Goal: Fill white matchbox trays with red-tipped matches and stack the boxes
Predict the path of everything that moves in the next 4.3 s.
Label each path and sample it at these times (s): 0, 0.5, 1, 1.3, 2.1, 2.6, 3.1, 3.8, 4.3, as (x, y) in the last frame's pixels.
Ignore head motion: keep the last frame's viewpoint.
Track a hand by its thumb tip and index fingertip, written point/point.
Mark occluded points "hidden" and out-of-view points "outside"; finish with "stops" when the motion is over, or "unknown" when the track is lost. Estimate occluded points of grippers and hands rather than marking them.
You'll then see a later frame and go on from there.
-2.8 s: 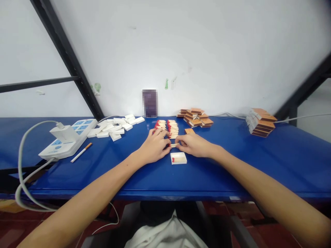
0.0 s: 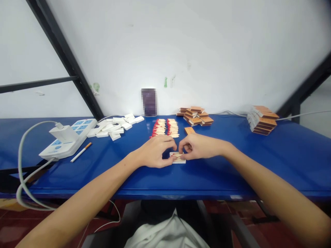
right hand: (182, 159)/(183, 157) (181, 157)/(181, 153) (176, 156)/(178, 152) (181, 154)/(178, 152) (182, 152)/(185, 153) (183, 151)/(182, 152) (184, 153)/(184, 155) (184, 151)/(183, 155) (183, 151)/(184, 151)

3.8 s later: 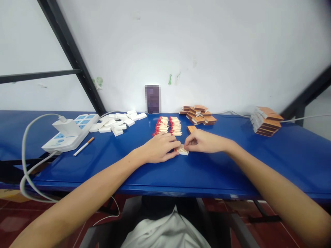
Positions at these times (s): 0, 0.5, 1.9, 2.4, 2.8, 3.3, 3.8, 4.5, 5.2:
left hand: (179, 153)/(179, 150) (179, 154)/(179, 150) (178, 152)/(182, 149) (178, 152)/(179, 149) (178, 153)/(180, 146) (178, 152)/(179, 146) (178, 148)/(178, 141) (171, 140)/(172, 137) (161, 143)/(168, 135)
right hand: (188, 149)/(186, 153) (186, 149)/(187, 149) (183, 147)/(183, 146) (182, 150)/(181, 146) (183, 147)/(182, 146) (183, 146)/(181, 146) (183, 136)/(179, 140) (185, 138)/(176, 135) (185, 139)/(175, 135)

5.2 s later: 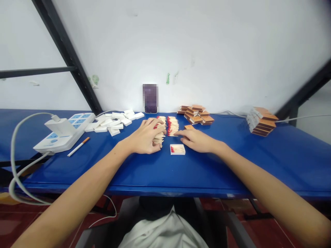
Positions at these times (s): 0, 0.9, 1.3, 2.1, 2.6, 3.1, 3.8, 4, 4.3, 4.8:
left hand: (158, 143)/(165, 134) (158, 145)/(157, 147) (165, 141)/(164, 142) (175, 146)/(171, 135) (175, 147)/(170, 135) (175, 147)/(170, 137) stops
right hand: (182, 139)/(172, 135) (182, 139)/(172, 136) (181, 139)/(172, 135) (182, 140)/(172, 135) (182, 140)/(172, 135) (182, 140)/(172, 135) (182, 139)/(172, 136) (182, 140)/(172, 138) (180, 138)/(177, 137) (181, 136)/(181, 138)

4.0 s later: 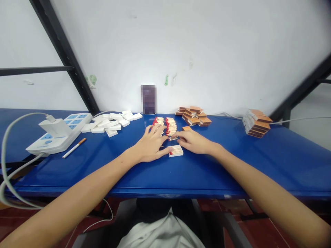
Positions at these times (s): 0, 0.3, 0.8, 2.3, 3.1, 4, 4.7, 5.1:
right hand: (180, 141)/(170, 139) (178, 139)/(175, 139) (179, 137)/(179, 139) (178, 138)/(179, 140) (177, 139)/(177, 140) (181, 137)/(173, 135) stops

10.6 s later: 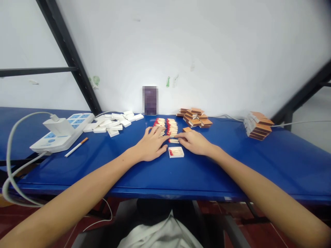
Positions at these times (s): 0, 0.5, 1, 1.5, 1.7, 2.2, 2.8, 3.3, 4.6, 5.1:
left hand: (167, 145)/(170, 138) (168, 146)/(169, 138) (167, 145)/(169, 138) (167, 145)/(169, 139) (168, 145)/(170, 135) (170, 144)/(169, 135) (169, 144)/(170, 136) (169, 146)/(169, 140) (169, 147)/(169, 144) (165, 145)/(162, 149)
right hand: (180, 138)/(173, 136) (180, 138)/(173, 136) (179, 139)/(174, 138) (178, 138)/(174, 138) (177, 139)/(172, 137) (177, 138)/(172, 136) (177, 139)/(173, 137) (177, 140)/(174, 138) (175, 142)/(176, 144) (175, 144)/(177, 145)

